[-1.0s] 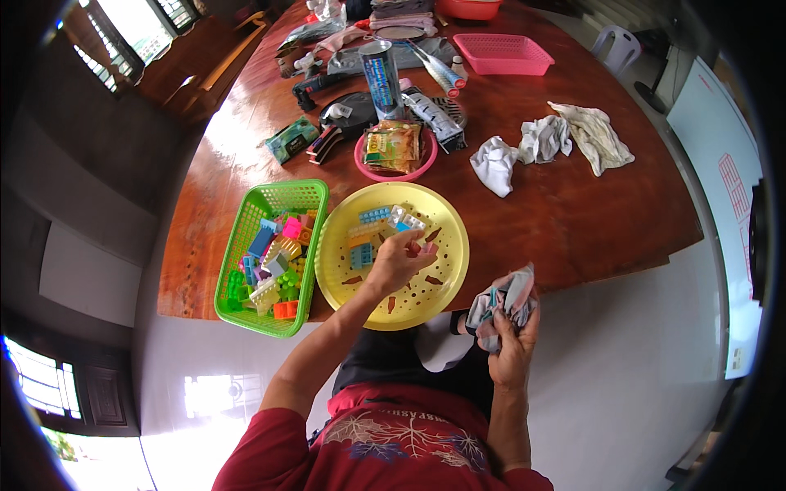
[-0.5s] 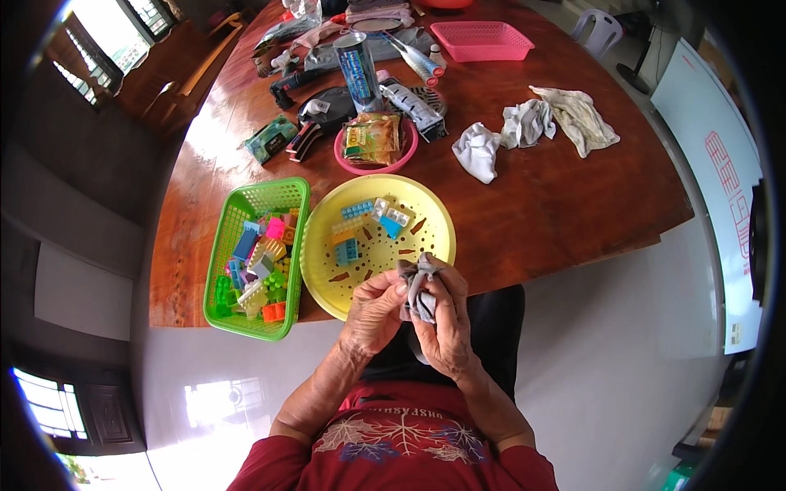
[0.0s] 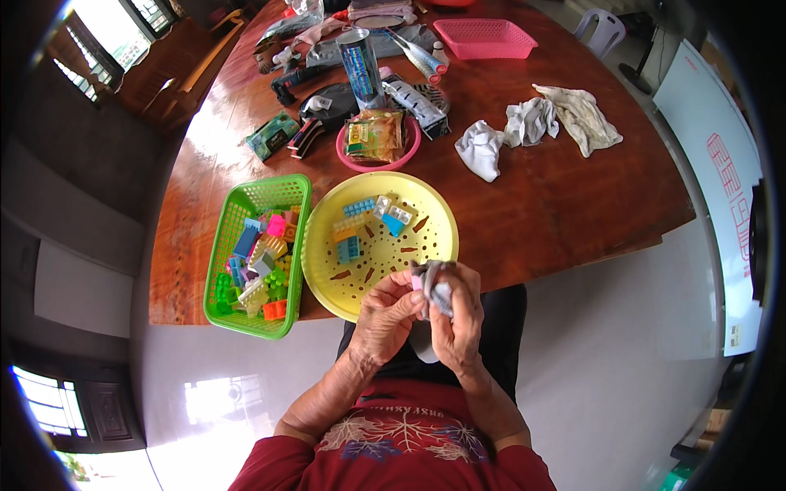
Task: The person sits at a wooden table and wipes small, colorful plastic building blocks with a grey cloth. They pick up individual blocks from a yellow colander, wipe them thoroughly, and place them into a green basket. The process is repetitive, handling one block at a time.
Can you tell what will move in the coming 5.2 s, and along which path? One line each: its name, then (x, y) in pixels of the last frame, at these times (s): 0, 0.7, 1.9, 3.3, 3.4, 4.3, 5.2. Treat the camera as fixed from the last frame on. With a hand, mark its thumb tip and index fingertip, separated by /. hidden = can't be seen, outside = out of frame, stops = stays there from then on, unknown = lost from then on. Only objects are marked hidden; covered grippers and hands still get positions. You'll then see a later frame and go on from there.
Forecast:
grey cloth: (436, 286) (417, 291) (425, 296) (442, 282) (438, 279) (442, 284) (483, 265)
small pink building block: (416, 282) hidden hidden (426, 304) hidden hidden (434, 303)
left hand: (415, 299)/(420, 276) (414, 304)/(401, 273) (410, 295)/(416, 278) (428, 310)/(418, 267) (409, 292)/(411, 261) (412, 292)/(421, 285) (422, 294)/(428, 284)
right hand: (429, 294)/(435, 277) (420, 302)/(416, 282) (429, 298)/(435, 279) (446, 286)/(449, 270) (442, 284)/(444, 266) (428, 284)/(439, 274) (503, 261)/(495, 238)

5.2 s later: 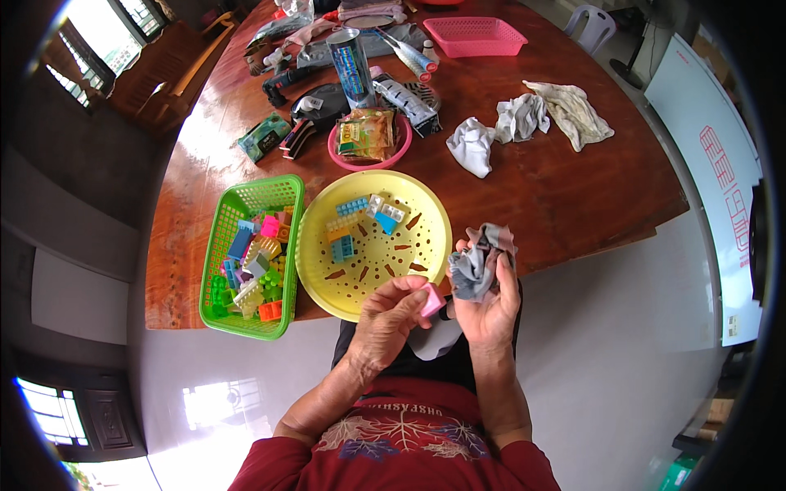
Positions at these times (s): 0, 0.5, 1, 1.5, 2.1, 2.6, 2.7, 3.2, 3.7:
grey cloth: (479, 261) (471, 269) (462, 277) (453, 281) (442, 286) (441, 298) (442, 286) (440, 286) (436, 284)
small pink building block: (430, 300) hidden hidden hidden (415, 285) (411, 288) (415, 286) (411, 287) (408, 275)
left hand: (418, 291)/(424, 281) (414, 293)/(417, 286) (405, 291)/(406, 282) (395, 278)/(397, 269) (401, 284)/(405, 273) (411, 304)/(410, 272) (415, 304)/(411, 271) (406, 299)/(404, 266) (408, 280)/(410, 261)
right hand: (499, 257)/(490, 234) (422, 323)/(436, 320) (484, 273)/(470, 272) (404, 303)/(417, 265) (433, 281)/(431, 266) (432, 287)/(428, 276) (432, 281)/(430, 270) (429, 281)/(428, 267) (423, 282)/(430, 265)

